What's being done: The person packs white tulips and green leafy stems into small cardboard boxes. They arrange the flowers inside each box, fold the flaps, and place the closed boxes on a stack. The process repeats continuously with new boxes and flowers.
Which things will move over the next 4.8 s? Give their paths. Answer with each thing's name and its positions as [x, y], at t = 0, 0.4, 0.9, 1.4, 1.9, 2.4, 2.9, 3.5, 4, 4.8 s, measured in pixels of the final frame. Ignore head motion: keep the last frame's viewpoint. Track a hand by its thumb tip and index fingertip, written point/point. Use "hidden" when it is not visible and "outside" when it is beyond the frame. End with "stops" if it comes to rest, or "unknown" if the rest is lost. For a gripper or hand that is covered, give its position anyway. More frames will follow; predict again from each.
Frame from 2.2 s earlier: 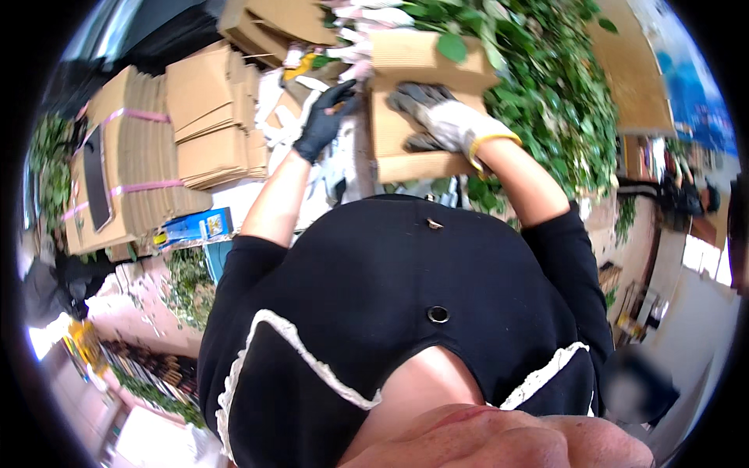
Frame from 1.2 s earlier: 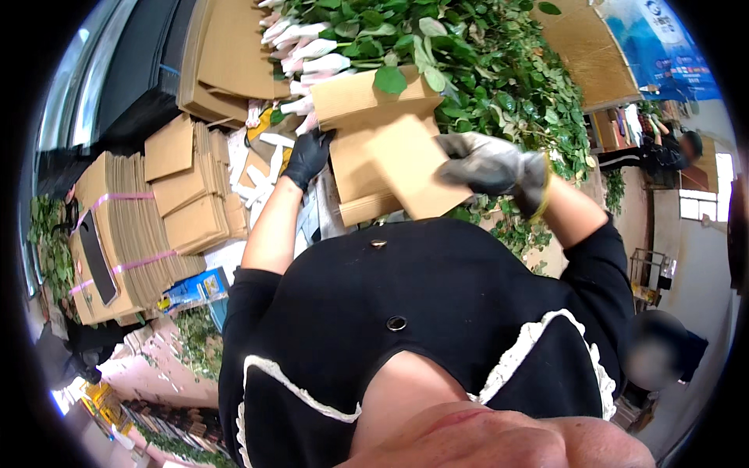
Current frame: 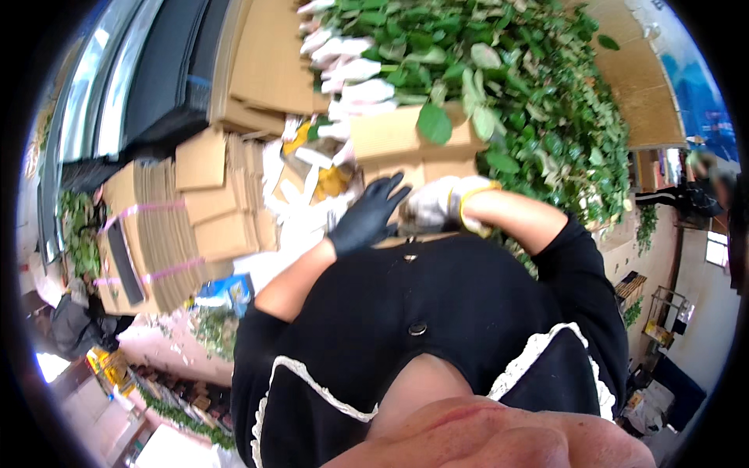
leafy stem with white bud: hidden hidden hidden hidden [418, 35] [473, 195] stops
leafy stem with white bud: hidden hidden hidden hidden hidden hidden [420, 12] [445, 40] [414, 51] [421, 72]
left hand: [395, 228]/[410, 189] [386, 239]/[402, 224] [393, 218]/[399, 211] [399, 225]/[404, 210] [391, 220]/[396, 205] [382, 209]/[397, 197] [382, 234]/[391, 216] [386, 236]/[395, 221] [377, 243]/[390, 231] [384, 244]/[392, 224]
right hand: [422, 226]/[416, 221] [419, 6]/outside outside [507, 104]/[489, 84] [463, 33]/[453, 23] [522, 192]/[507, 180] [476, 22]/[476, 16] [489, 35]/[485, 17] [475, 45]/[476, 44] [469, 67]/[462, 51]

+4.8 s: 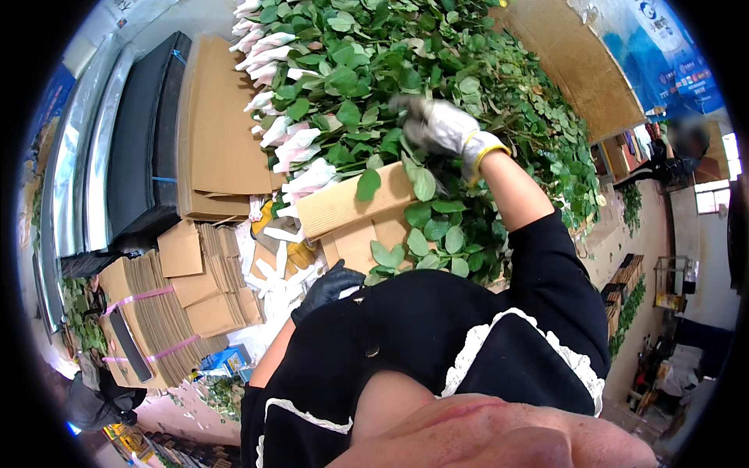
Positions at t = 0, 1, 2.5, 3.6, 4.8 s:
bunch of leafy white flowers: [380, 70] [393, 32] [392, 96] [398, 16] [377, 64]
left hand: [357, 302]/[363, 283] [356, 292]/[362, 277] [355, 293]/[360, 276] [355, 283]/[363, 261] [357, 292]/[361, 277]
right hand: [414, 122]/[406, 105] [433, 46]/[435, 36] [448, 102]/[443, 95] [441, 11]/[429, 0] outside

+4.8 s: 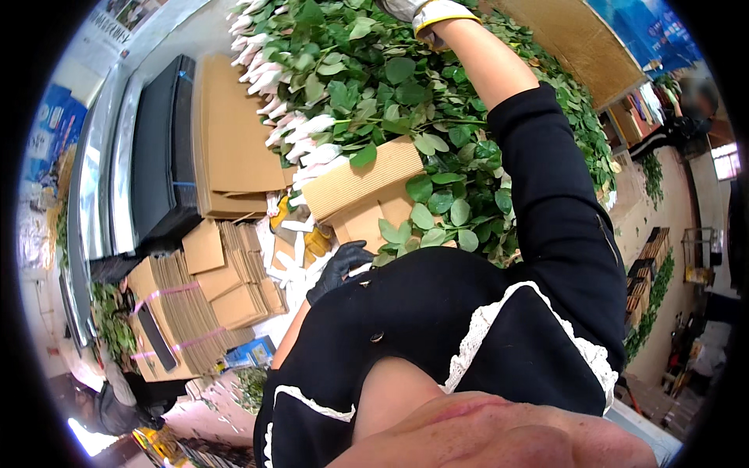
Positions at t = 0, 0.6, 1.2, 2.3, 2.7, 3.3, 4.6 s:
leafy stem with white bud: hidden [359, 11] [380, 99] [526, 27] [470, 25] [653, 18] [487, 95]
left hand: [371, 275]/[373, 260] [369, 278]/[377, 256] [279, 84]/[269, 62] [278, 102]/[283, 87] outside [302, 96]/[306, 79] [298, 102]/[298, 94]
right hand: outside [404, 13]/[395, 2] [422, 135]/[410, 122] [467, 48]/[466, 39] outside unknown

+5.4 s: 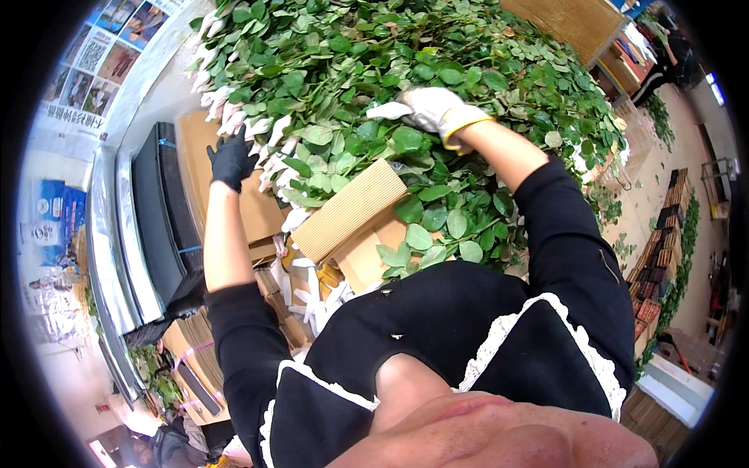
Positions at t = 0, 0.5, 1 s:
leafy stem with white bud: [468, 123] [457, 221] [460, 254]
left hand: [257, 149]/[249, 118] [382, 295]/[381, 276] [371, 289]/[376, 276]
right hand: [411, 112]/[409, 107] [386, 253]/[369, 237] [403, 275]/[393, 264]

